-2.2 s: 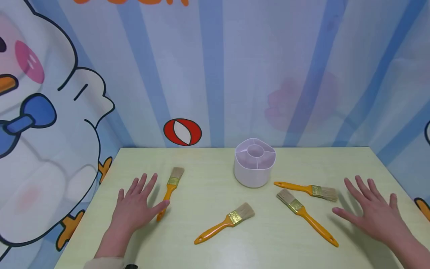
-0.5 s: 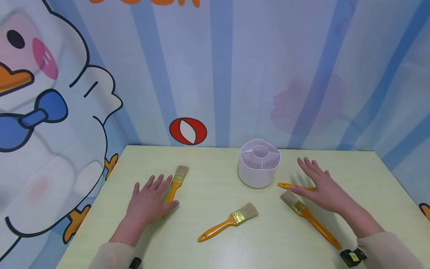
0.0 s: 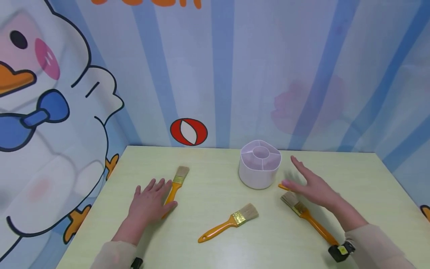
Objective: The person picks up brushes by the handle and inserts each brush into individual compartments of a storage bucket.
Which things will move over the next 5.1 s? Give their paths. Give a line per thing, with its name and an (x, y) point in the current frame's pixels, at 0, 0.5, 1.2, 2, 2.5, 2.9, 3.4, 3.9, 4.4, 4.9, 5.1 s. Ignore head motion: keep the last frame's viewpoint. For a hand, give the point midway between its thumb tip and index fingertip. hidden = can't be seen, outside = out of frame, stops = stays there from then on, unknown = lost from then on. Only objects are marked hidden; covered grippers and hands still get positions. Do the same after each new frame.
orange-handled paintbrush: (175, 188) (178, 187) (180, 189) (181, 188) (184, 191) (184, 191) (187, 194) (188, 195) (190, 191) (201, 176) (209, 170)
left hand: (176, 188) (178, 188) (179, 187) (181, 185) (183, 187) (185, 187) (187, 189) (189, 191) (190, 187) (201, 174) (208, 167)
right hand: (280, 166) (277, 161) (271, 158) stops

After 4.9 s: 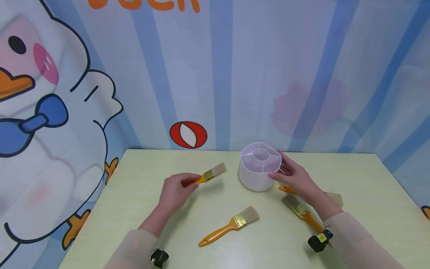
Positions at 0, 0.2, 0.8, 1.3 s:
orange-handled paintbrush: (201, 179) (209, 172) (233, 152) (244, 139)
left hand: (201, 177) (208, 170) (231, 151) (241, 138)

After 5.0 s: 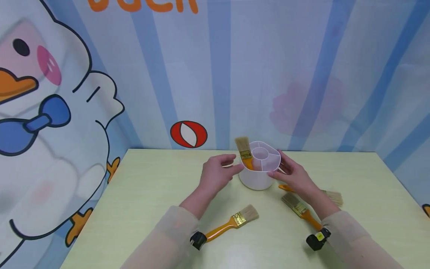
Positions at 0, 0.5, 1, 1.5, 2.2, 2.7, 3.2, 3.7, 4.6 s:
orange-handled paintbrush: (231, 223) (231, 223) (231, 223) (231, 223) (231, 223) (232, 226) (233, 230) (237, 235) (240, 200)
left hand: (237, 158) (234, 168) (235, 187) (231, 207) (229, 219) (229, 219) (231, 221) (235, 225) (237, 195)

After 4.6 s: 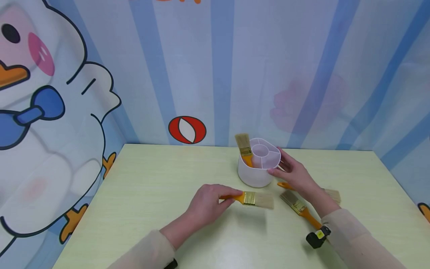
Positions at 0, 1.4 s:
orange-handled paintbrush: (240, 197) (268, 126)
left hand: (236, 192) (263, 127)

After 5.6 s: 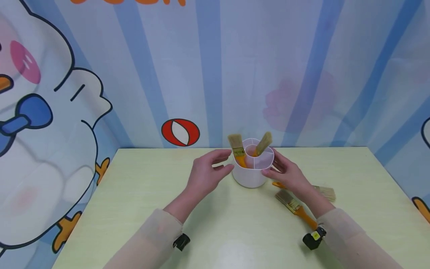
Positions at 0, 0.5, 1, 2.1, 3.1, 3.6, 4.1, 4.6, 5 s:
orange-handled paintbrush: (280, 185) (280, 185) (280, 185) (280, 185) (304, 184) (309, 182) (314, 181) (308, 179) (306, 178)
left hand: (231, 157) (231, 163) (238, 162) (238, 158) stops
right hand: (262, 157) (264, 159) (266, 162) (292, 187) (295, 187) (305, 184) (305, 179) (298, 176) (297, 176)

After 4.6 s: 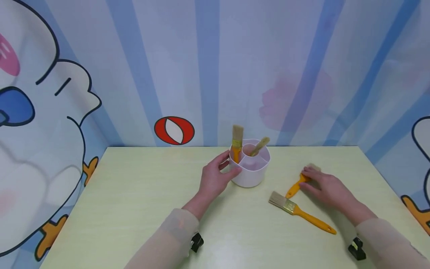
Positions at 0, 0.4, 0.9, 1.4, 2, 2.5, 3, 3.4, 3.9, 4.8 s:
orange-handled paintbrush: (303, 179) (301, 177) (299, 179) (299, 178) (298, 179) (296, 178) (295, 179) (295, 178) (295, 178) (290, 178)

